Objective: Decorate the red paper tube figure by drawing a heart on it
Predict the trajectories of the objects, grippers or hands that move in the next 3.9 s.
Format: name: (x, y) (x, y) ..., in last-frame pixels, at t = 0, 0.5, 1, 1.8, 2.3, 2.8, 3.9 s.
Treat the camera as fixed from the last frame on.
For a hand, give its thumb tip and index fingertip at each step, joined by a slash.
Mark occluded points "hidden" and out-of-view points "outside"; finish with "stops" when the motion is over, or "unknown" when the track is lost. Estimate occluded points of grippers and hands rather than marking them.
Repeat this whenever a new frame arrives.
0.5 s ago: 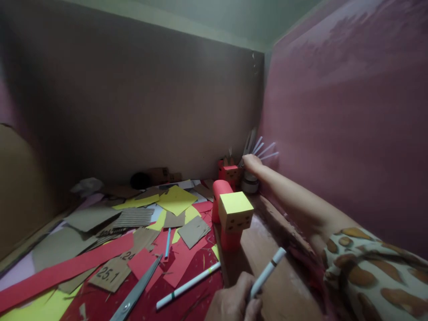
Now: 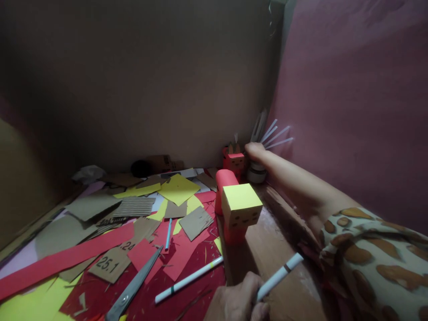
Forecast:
white marker with green tip and pink band: (274, 280) (267, 271) (291, 308) (259, 275) (270, 292) (271, 288) (263, 279)
white marker with dark band: hidden (246, 130) (280, 298) (334, 254) (263, 140) hidden hidden
left hand: (265, 307)/(260, 306) (265, 286)/(260, 298) outside (274, 305)/(280, 313) outside outside/(287, 314) (266, 311)/(280, 316)

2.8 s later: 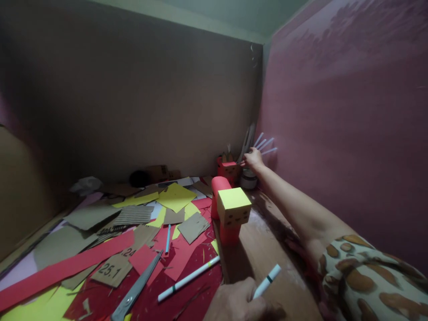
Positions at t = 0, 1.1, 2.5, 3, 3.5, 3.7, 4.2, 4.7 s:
white marker with green tip and pink band: (264, 285) (256, 274) (290, 299) (294, 301) (326, 304) (336, 290) (276, 210) (259, 222)
left hand: outside/(279, 307) (259, 301)/(271, 306) (269, 289)/(261, 277) (263, 301)/(269, 309) outside outside (219, 273)/(212, 285) (235, 243)/(230, 228)
right hand: (240, 149)/(242, 149) (306, 281)/(293, 260) (296, 266)/(282, 273) (284, 295)/(269, 284) (294, 283)/outside (323, 262)/(331, 300) (257, 198)/(259, 205) (246, 230)/(245, 216)

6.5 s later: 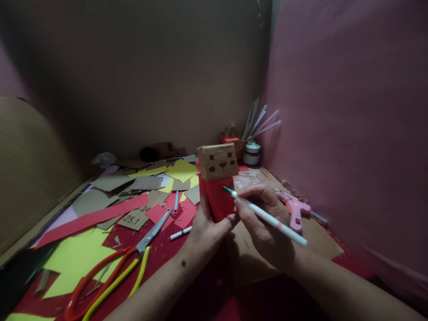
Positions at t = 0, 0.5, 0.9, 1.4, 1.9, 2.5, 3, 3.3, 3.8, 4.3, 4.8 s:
white marker with green tip and pink band: (265, 217) (261, 218) (261, 220) (261, 221) (263, 225) (268, 226) (267, 226) (271, 228) (267, 225) (273, 227) (271, 224)
left hand: (240, 210)/(225, 194) (238, 211)/(223, 195) (240, 213)/(224, 193) (239, 213)/(223, 193) (240, 216)/(226, 192) stops
right hand: (235, 205)/(237, 201) (235, 209)/(234, 202) (234, 211)/(233, 206) (236, 212)/(233, 207) (237, 215)/(234, 214) (240, 219)/(238, 224) (240, 219)/(238, 224) (242, 221)/(241, 229) (241, 219)/(239, 224) (243, 222)/(244, 229) (241, 219)/(240, 221)

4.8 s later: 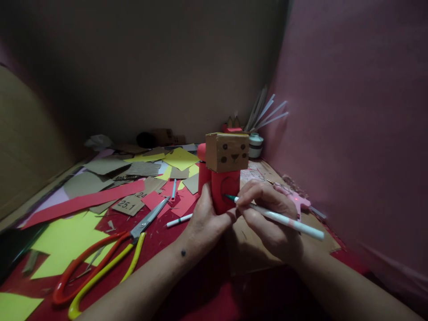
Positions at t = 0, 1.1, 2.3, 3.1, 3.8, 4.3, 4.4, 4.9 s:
right hand: (243, 209)/(242, 212) (245, 212)/(243, 218) (239, 205)/(236, 209) (241, 205)/(238, 210) (243, 203)/(239, 208) (243, 205)/(237, 204) (245, 201)/(238, 200) (242, 201)/(236, 200)

